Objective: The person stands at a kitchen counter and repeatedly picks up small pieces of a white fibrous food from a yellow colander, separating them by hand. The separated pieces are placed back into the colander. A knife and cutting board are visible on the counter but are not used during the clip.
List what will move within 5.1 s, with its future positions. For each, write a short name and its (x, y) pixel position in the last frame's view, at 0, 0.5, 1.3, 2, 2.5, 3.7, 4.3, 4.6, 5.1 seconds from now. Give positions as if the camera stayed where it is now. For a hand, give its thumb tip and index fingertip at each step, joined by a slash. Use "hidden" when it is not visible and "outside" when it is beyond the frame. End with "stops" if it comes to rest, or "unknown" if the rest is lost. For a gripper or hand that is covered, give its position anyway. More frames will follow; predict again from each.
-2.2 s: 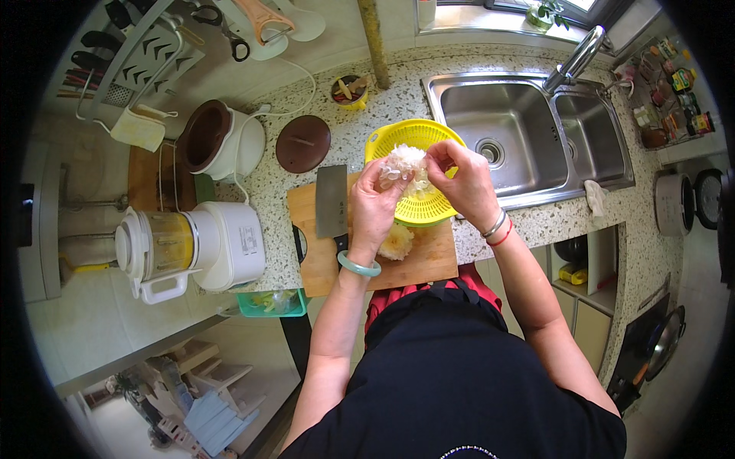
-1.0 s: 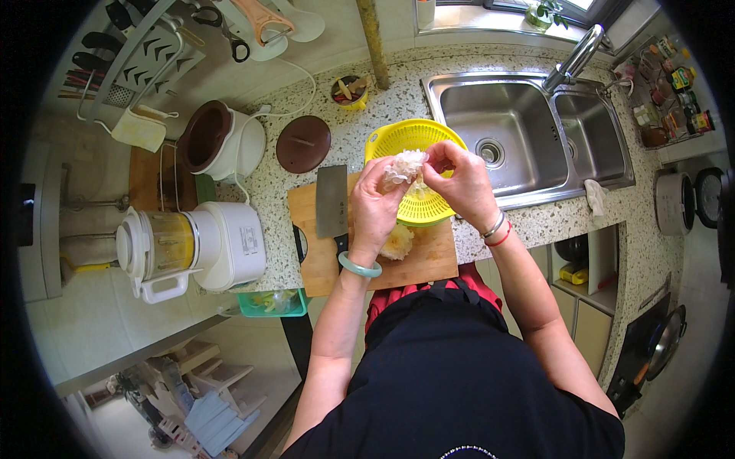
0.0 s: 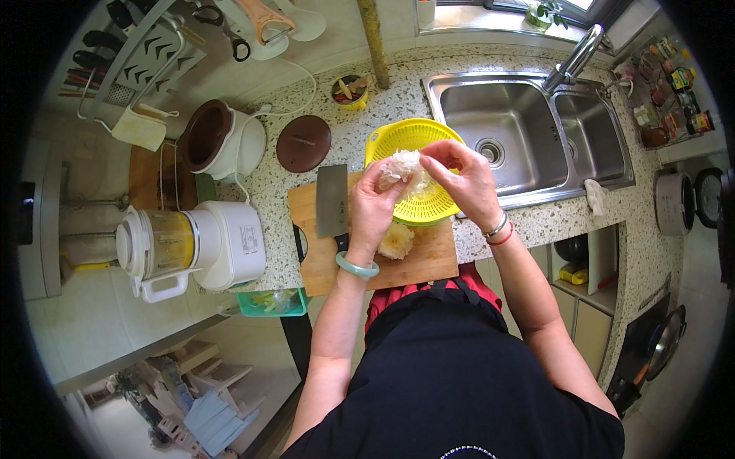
right hand: (424, 161)/(428, 155) (427, 163)/(433, 160) (437, 155)/(438, 148) (423, 166)/(428, 158) (423, 166)/(423, 169) (422, 168)/(427, 159) (433, 161)/(436, 155) (439, 155)/(438, 147) (427, 168)/(430, 162)

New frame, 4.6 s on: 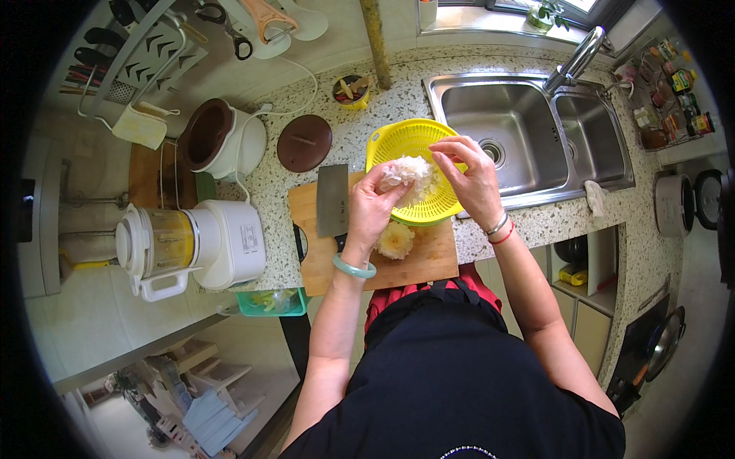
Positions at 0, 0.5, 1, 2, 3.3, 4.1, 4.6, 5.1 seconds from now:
right hand: (439, 155)/(438, 147) (427, 168)/(430, 162) (432, 167)/(435, 168) (421, 171)/(424, 159) (446, 150)/(443, 146) (436, 166)/(438, 159) (439, 165)/(442, 160) (432, 170)/(434, 164)

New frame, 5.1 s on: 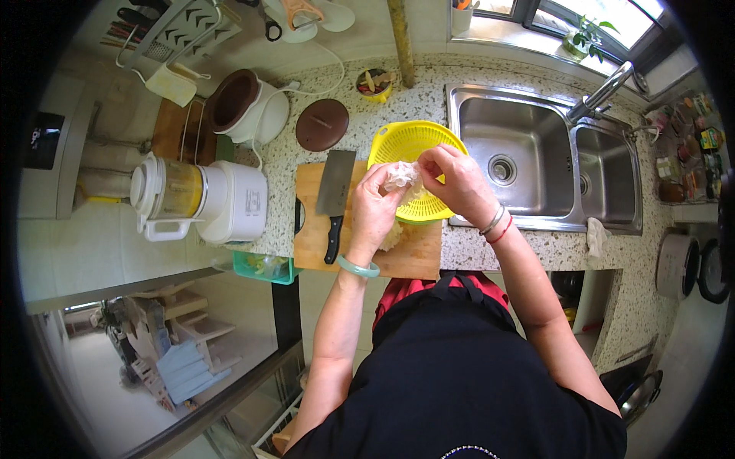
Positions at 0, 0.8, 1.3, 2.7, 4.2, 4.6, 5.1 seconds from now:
right hand: (424, 171)/(427, 167) (434, 155)/(433, 156) (435, 152)/(437, 149) (421, 168)/(426, 163) (424, 165)/(427, 161) (429, 154)/(433, 151) (429, 155)/(433, 146)

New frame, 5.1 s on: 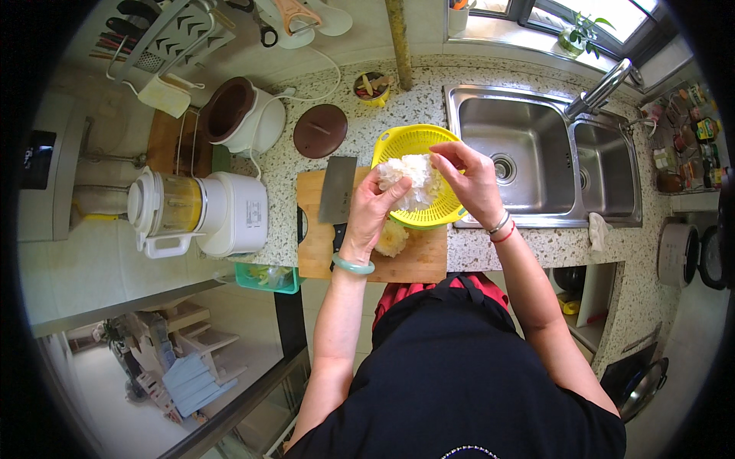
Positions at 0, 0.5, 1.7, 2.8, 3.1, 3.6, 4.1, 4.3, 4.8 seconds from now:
right hand: (434, 160)/(437, 151) (432, 170)/(433, 163) (422, 171)/(422, 157) (435, 154)/(432, 151) (429, 161)/(430, 153) (422, 169)/(427, 163) (436, 155)/(435, 152) (436, 152)/(436, 146) (422, 173)/(425, 166)

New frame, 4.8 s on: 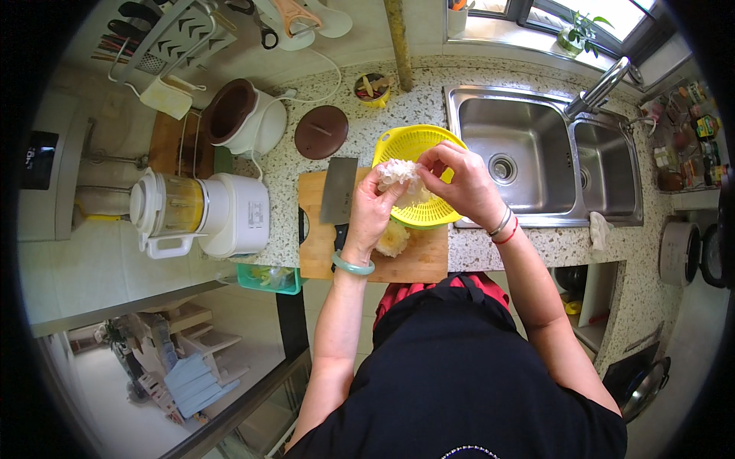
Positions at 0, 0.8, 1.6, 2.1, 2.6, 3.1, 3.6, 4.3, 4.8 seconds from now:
left hand: (407, 182)/(406, 164) (413, 182)/(410, 167) (402, 182)/(401, 163) (404, 180)/(406, 167) (404, 179)/(405, 166) (401, 174)/(397, 162) (410, 171)/(404, 163) (402, 171)/(401, 164) (400, 168)/(398, 162)
right hand: (423, 173)/(426, 166) (422, 172)/(427, 164) (432, 152)/(432, 147) (424, 174)/(426, 173) (435, 159)/(438, 157) (427, 163)/(431, 152) (421, 168)/(427, 162) (431, 158)/(428, 152) (423, 166)/(428, 155)

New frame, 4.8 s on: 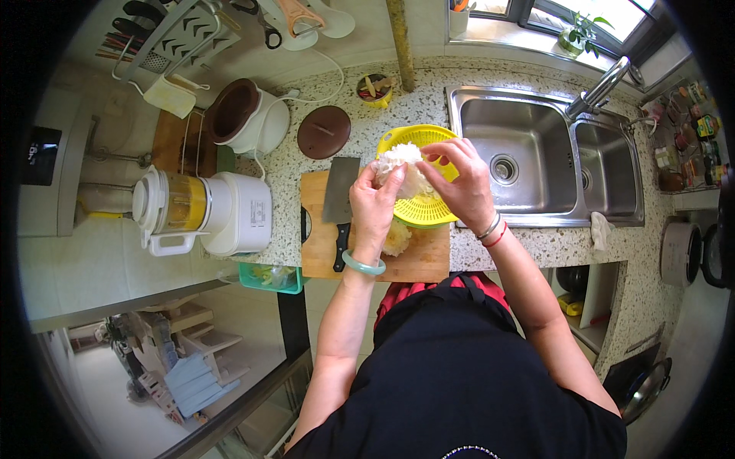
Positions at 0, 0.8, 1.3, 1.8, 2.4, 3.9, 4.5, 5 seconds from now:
right hand: (425, 164)/(430, 153) (424, 166)/(428, 159) (423, 166)/(428, 157) (422, 167)/(426, 161) (438, 155)/(435, 147) (434, 161)/(436, 154) (423, 173)/(430, 170) (428, 164)/(432, 161)

